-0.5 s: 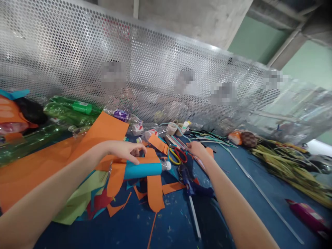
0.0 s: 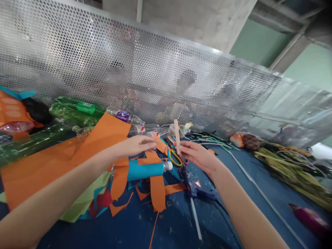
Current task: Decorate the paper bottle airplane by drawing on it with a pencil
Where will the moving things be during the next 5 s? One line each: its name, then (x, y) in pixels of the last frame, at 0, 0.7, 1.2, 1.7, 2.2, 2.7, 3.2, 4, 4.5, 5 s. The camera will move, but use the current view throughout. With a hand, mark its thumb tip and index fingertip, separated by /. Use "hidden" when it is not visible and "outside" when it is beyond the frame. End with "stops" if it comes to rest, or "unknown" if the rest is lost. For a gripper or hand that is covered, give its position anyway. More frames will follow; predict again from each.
light brown pencil: (177, 136) (181, 153) (186, 159) (189, 163) (186, 165) (190, 164) (228, 148) (249, 137) (218, 147) (176, 169)
left hand: (158, 145)/(159, 146) (174, 168)/(181, 169) (174, 169)/(174, 176) (180, 169)/(173, 180) (167, 145)/(179, 178) (167, 143)/(174, 171) (155, 136)/(158, 138) (133, 131)/(133, 141) unknown
right hand: (179, 147)/(173, 146) (178, 156)/(174, 155) (174, 162)/(174, 165) (175, 158)/(182, 165) (180, 156)/(186, 165) (189, 154)/(197, 162) (229, 135)/(227, 146) (260, 122)/(252, 137) (215, 135)/(218, 148) (168, 166)/(167, 162)

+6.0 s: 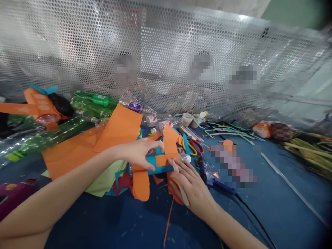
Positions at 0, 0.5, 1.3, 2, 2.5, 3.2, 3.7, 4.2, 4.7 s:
light brown pencil: (180, 183) (194, 187) (195, 178) (188, 179) (194, 178) (193, 184) (190, 187) (190, 182) (193, 183)
left hand: (155, 171)/(163, 153) (152, 164)/(162, 148) (173, 219)/(172, 195) (175, 224)/(176, 199) stops
right hand: (176, 181)/(170, 180) (183, 179)/(178, 176) (185, 169)/(188, 175) (178, 171)/(184, 178) (184, 171)/(190, 179) (183, 177)/(190, 185) (181, 179)/(188, 187) (180, 173)/(187, 180) (184, 176)/(191, 183)

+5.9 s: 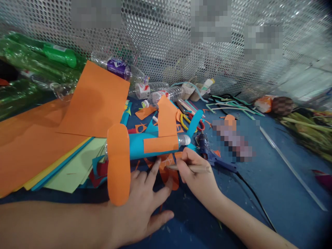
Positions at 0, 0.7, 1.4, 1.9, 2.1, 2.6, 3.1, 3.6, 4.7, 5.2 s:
light brown pencil: (190, 169) (197, 160) (193, 163) stops
right hand: (179, 160)/(186, 169) (190, 147)/(188, 157) (178, 151)/(187, 161) (179, 151)/(187, 161) (180, 153)/(187, 160) stops

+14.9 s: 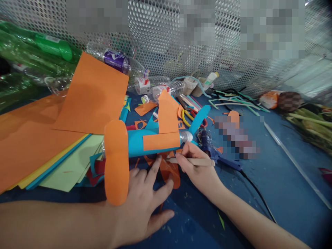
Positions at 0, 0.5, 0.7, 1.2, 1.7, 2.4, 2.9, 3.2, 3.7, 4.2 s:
right hand: (177, 154)/(186, 161) (176, 154)/(186, 161) (177, 154)/(187, 162) (177, 154)/(186, 161) (177, 154)/(185, 162) (178, 153)/(187, 162) (189, 144)/(186, 157) (177, 150)/(188, 164) stops

